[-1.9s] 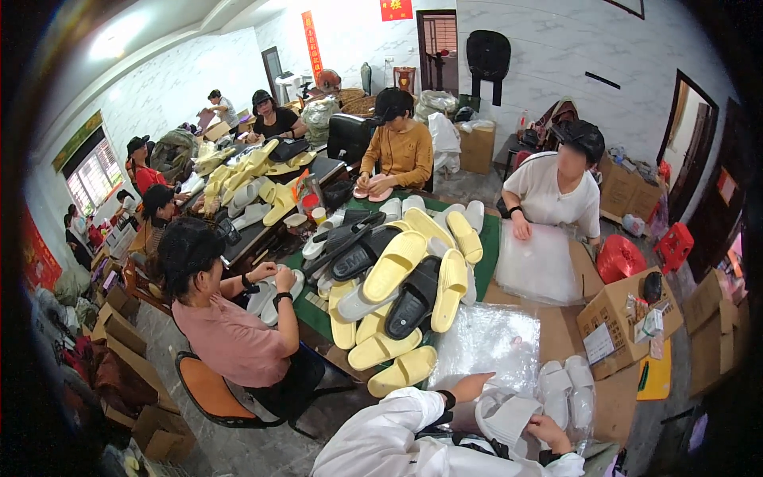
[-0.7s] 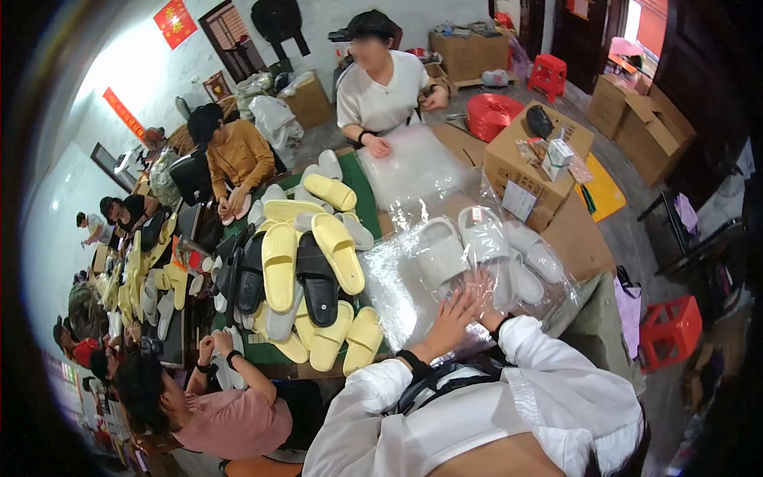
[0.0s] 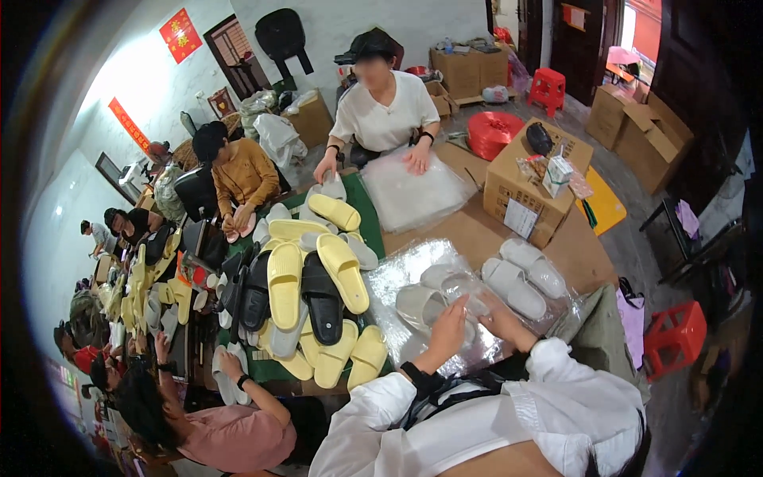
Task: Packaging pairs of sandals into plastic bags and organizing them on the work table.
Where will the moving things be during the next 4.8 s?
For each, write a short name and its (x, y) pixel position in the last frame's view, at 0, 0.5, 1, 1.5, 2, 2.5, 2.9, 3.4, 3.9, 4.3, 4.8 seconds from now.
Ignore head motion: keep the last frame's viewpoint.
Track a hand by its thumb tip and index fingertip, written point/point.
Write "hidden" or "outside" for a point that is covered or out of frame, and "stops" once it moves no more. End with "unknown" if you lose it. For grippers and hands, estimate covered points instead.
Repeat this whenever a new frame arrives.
pair of light gray sandals: (439, 299) (463, 309) (452, 313) (503, 259) (504, 267) (499, 278) stops
clear plastic bag: (447, 304) (461, 310) (459, 314) (512, 265) (509, 272) (507, 281) stops
pair of light gray sandals: (255, 278) (255, 278) (255, 278) (255, 278) (255, 278) (250, 276) (264, 277) (288, 257) (410, 311) (429, 309) (440, 304)
left hand: (463, 311)/(466, 295) (465, 295)/(467, 284) (495, 333)/(498, 313) (445, 315)/(446, 301) (371, 316)/(368, 304) (277, 287)/(257, 280) (282, 279)/(272, 275) (318, 278)/(303, 267) (428, 310)/(418, 300) (465, 313)/(460, 302) (456, 344)/(455, 342)
right hand: (478, 318)/(480, 297) (500, 317)/(490, 321) (492, 296)/(489, 297) (532, 269)/(526, 271) (547, 275)/(544, 280) (470, 309)/(478, 293) (448, 342)/(452, 324) (439, 346)/(438, 345) (453, 348)/(447, 320) (466, 326)/(458, 311) (479, 304)/(479, 284)

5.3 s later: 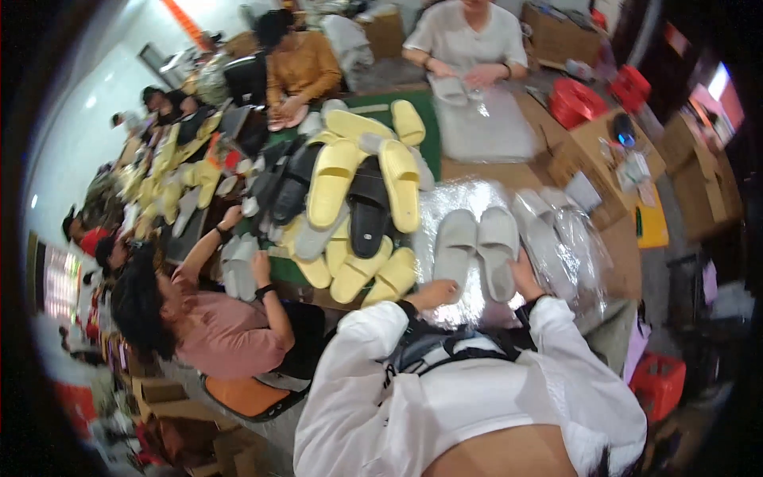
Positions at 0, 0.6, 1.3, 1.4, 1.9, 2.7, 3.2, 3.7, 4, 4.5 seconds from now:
pair of light gray sandals: (477, 253) (489, 254) (520, 214) (523, 221) (528, 258) (537, 264) (516, 306) (504, 302) (507, 296) (523, 292)
clear plastic bag: (467, 248) (467, 248) (476, 241) (477, 242) (478, 245) (478, 250) (477, 243) (472, 241) (473, 241) (473, 232)
left hand: (457, 291)/(458, 286) (439, 268)/(440, 267) (483, 311)/(495, 298) (480, 310)/(492, 296) (466, 299)/(479, 290) (478, 301)/(482, 277) (470, 282)/(469, 279) (479, 264)/(484, 252) (479, 272)/(483, 255) (474, 281)/(479, 264)
right hand: (511, 260)/(515, 244) (484, 278)/(485, 264) (516, 246)/(525, 233) (525, 252)/(532, 238) (547, 275)/(541, 270) (553, 289)/(546, 284) (553, 309)/(544, 306) (532, 301)/(526, 297) (525, 294)/(521, 290) (522, 294)/(521, 292)

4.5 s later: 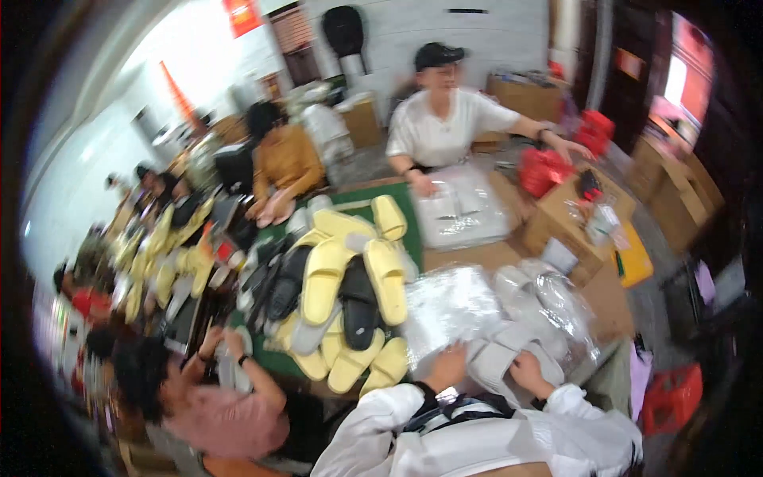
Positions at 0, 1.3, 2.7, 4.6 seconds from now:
pair of light gray sandals: (510, 361) (494, 303) (485, 319) (463, 315)
clear plastic bag: (455, 316) (482, 291) (468, 321) (452, 327)
left hand: (462, 360)/(465, 344) (466, 356)/(466, 333) (447, 380)/(462, 357) (433, 385)/(436, 371)
right hand: (510, 363)/(509, 361) (483, 339)/(488, 329) (471, 332)/(483, 317) (464, 299)/(460, 295)

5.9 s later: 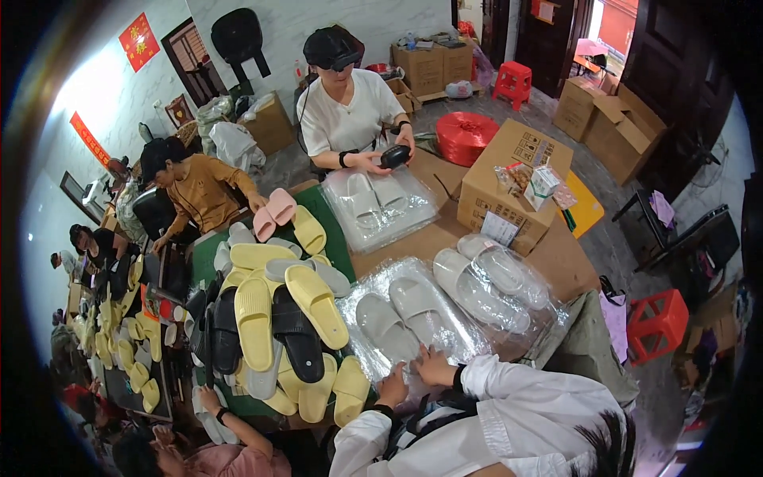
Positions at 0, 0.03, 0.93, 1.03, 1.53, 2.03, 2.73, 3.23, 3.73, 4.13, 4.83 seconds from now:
pair of light gray sandals: (404, 321) (404, 321) (404, 321) (404, 321) (404, 321) (402, 323) (395, 335) (389, 342) (391, 344) (403, 353) (401, 356)
clear plastic bag: (408, 326) (408, 326) (408, 325) (408, 325) (408, 325) (406, 322) (403, 325) (393, 333) (394, 336) (407, 339) (405, 344)
right hand: (422, 371)/(416, 361) (422, 371)/(416, 361) (425, 372)/(414, 360) (426, 373)/(414, 360) (425, 372)/(414, 360) (431, 369)/(420, 358) (429, 367)/(419, 349) (437, 322)/(436, 316) (436, 313)/(436, 310) (428, 329)/(429, 325) (419, 338)/(424, 335)

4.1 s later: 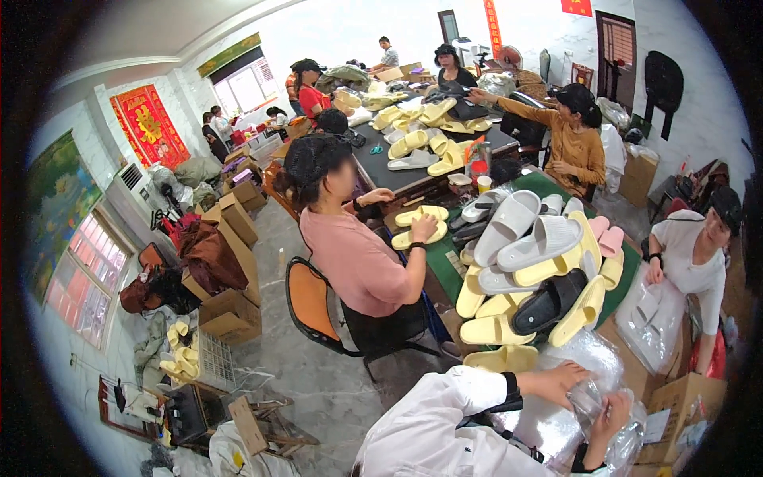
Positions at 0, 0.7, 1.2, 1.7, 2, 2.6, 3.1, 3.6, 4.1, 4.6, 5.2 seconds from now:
pair of light gray sandals: (590, 389) (584, 389) (603, 390) (603, 387) (588, 390) (585, 394) (591, 410) (630, 425) stops
clear plastic bag: (590, 389) (584, 389) (603, 390) (602, 390) (587, 393) (582, 397) (580, 411) (624, 429) (619, 436) stops
left hand: (567, 413)/(598, 373) (565, 414)/(581, 396) (573, 395)/(578, 382) (577, 406)/(596, 389) (569, 419)/(592, 412) (551, 421)/(584, 419) (582, 333)/(586, 332) (612, 326)/(613, 327) (578, 317)/(581, 315) (528, 277)/(529, 258) (502, 263)/(482, 240)
right hand: (606, 399)/(608, 399) (597, 396)/(598, 399) (617, 414)/(627, 408) (616, 421)/(610, 403) (616, 419)/(600, 405) (593, 424)/(588, 416) (588, 429)/(595, 423) (613, 470)/(619, 464) (602, 474)/(612, 473) outside (597, 427)/(614, 422)

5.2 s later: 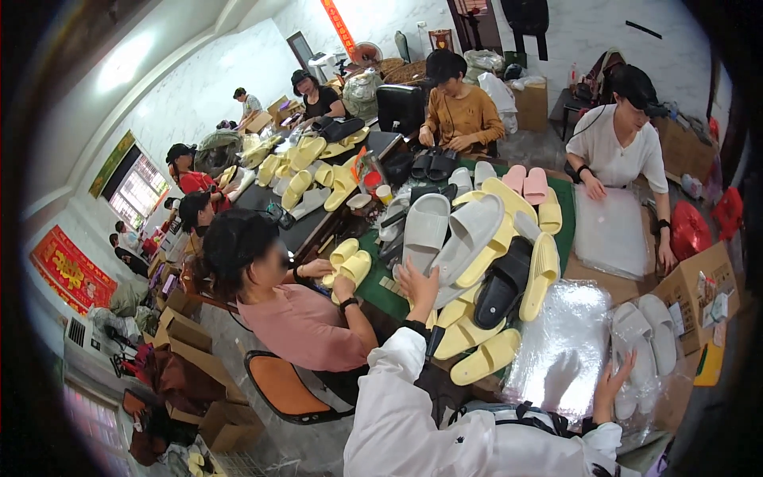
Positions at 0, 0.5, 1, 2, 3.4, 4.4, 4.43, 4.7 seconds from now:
pair of light gray sandals: (447, 236) (450, 233) (446, 235) (582, 264) (575, 363) (569, 359) stops
left hand: (437, 269)/(406, 256) (445, 264)/(423, 248) (441, 247)/(427, 247) (572, 284)/(571, 263) (550, 341)/(557, 348) (533, 376)/(536, 374) (528, 375)/(532, 373) (524, 374)/(523, 373)
right hand: (614, 365)/(629, 351) (596, 369)/(609, 354) (589, 378)/(603, 363) (571, 361)/(594, 335) (607, 363)/(610, 356) (586, 360)/(592, 355) (582, 361)/(588, 357) (567, 370)/(571, 363)

